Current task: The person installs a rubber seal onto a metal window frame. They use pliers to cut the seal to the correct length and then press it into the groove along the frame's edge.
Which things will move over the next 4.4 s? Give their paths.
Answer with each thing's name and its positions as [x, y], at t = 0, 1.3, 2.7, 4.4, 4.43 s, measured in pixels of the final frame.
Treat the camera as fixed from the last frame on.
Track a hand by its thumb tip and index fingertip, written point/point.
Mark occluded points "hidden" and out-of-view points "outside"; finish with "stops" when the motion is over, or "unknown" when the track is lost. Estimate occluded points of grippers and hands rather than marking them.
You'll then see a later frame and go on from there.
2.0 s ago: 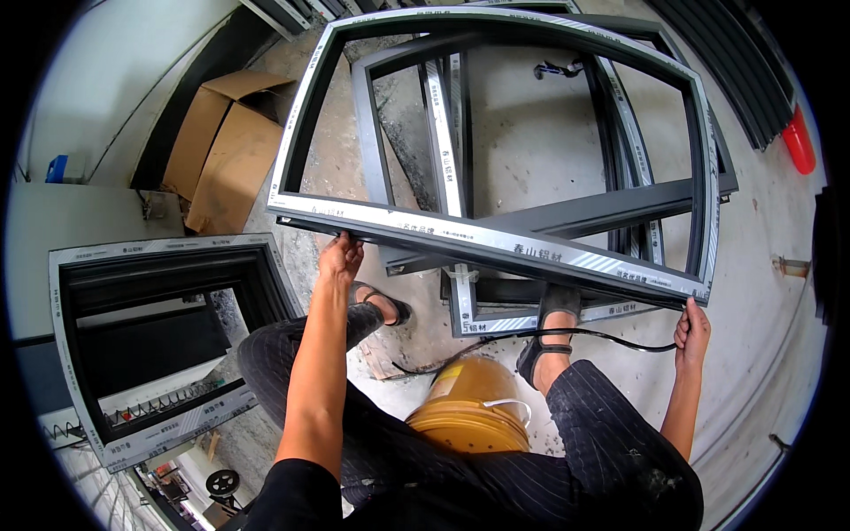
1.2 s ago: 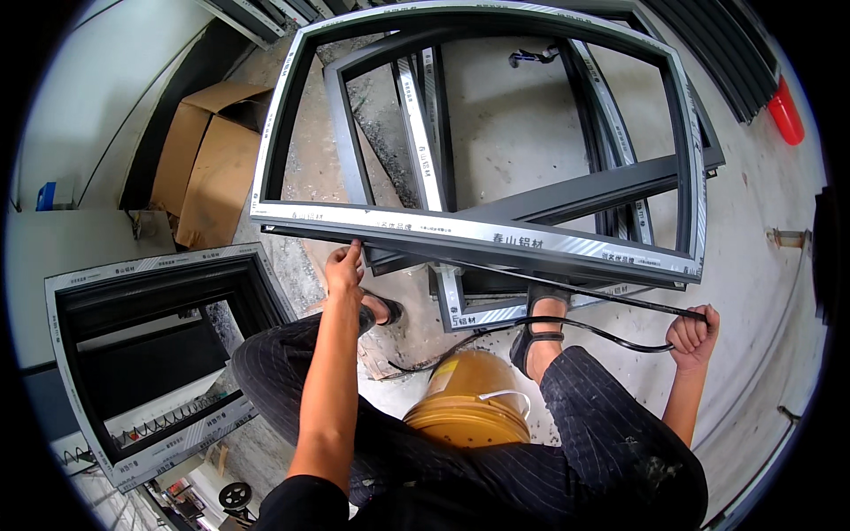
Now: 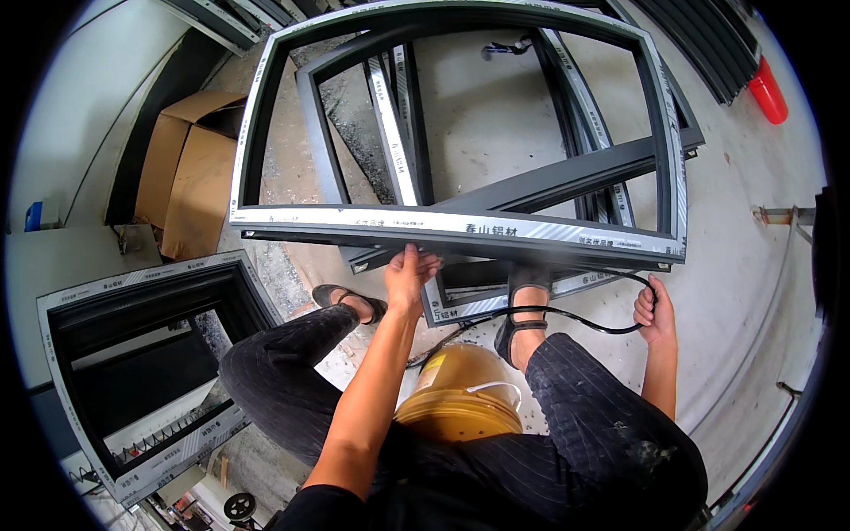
dark metal window frame with white printed tape: [458, 226] [429, 226] [395, 198] [421, 208] [421, 207]
black rubber seal strip: [618, 331] [590, 320] [547, 262] [570, 342] [571, 342]
left hand: [412, 241]/[425, 252] [380, 268]/[382, 246] [306, 152]/[308, 146] [394, 250]/[401, 227] [396, 251]/[401, 229]
right hand: [655, 275]/[654, 300] [658, 266]/[650, 292] [576, 232]/[578, 229] [583, 315]/[589, 313] [583, 315]/[589, 313]

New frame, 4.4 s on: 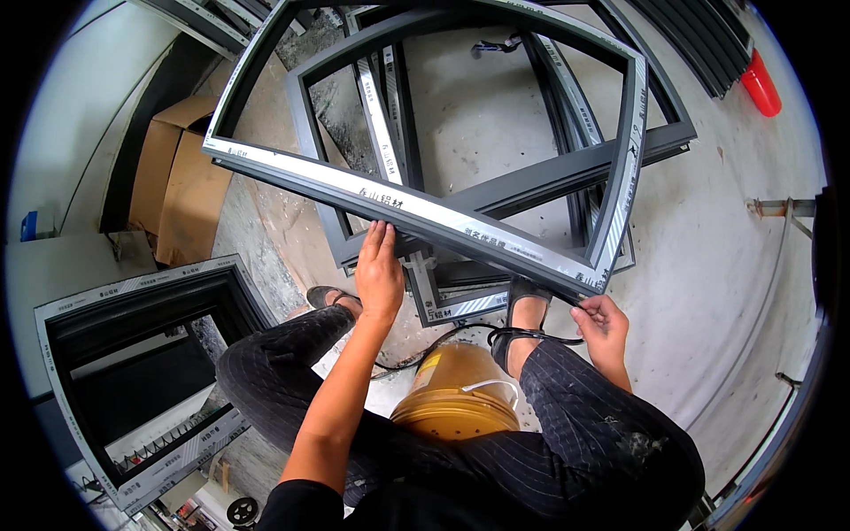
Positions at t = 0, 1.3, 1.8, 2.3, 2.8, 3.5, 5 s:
dark metal window frame with white printed tape: [412, 208] [413, 210] [412, 210] [416, 210] [419, 213] [421, 211] [319, 215]
black rubber seal strip: [564, 340] [565, 343] [566, 341] [565, 344] [567, 345] [570, 344] [437, 357]
left hand: [387, 253]/[392, 231] [486, 262]/[492, 272] [403, 229]/[430, 238] [472, 258]/[485, 270] [513, 273]/[519, 283] [497, 271]/[504, 281] [398, 330]/[401, 321]
right hand: [576, 313]/[583, 310] [576, 310]/[576, 307] [574, 312]/[573, 309] [574, 310]/[573, 308] [571, 309]/[569, 311] [583, 310]/[585, 312] [530, 269]/[532, 255]

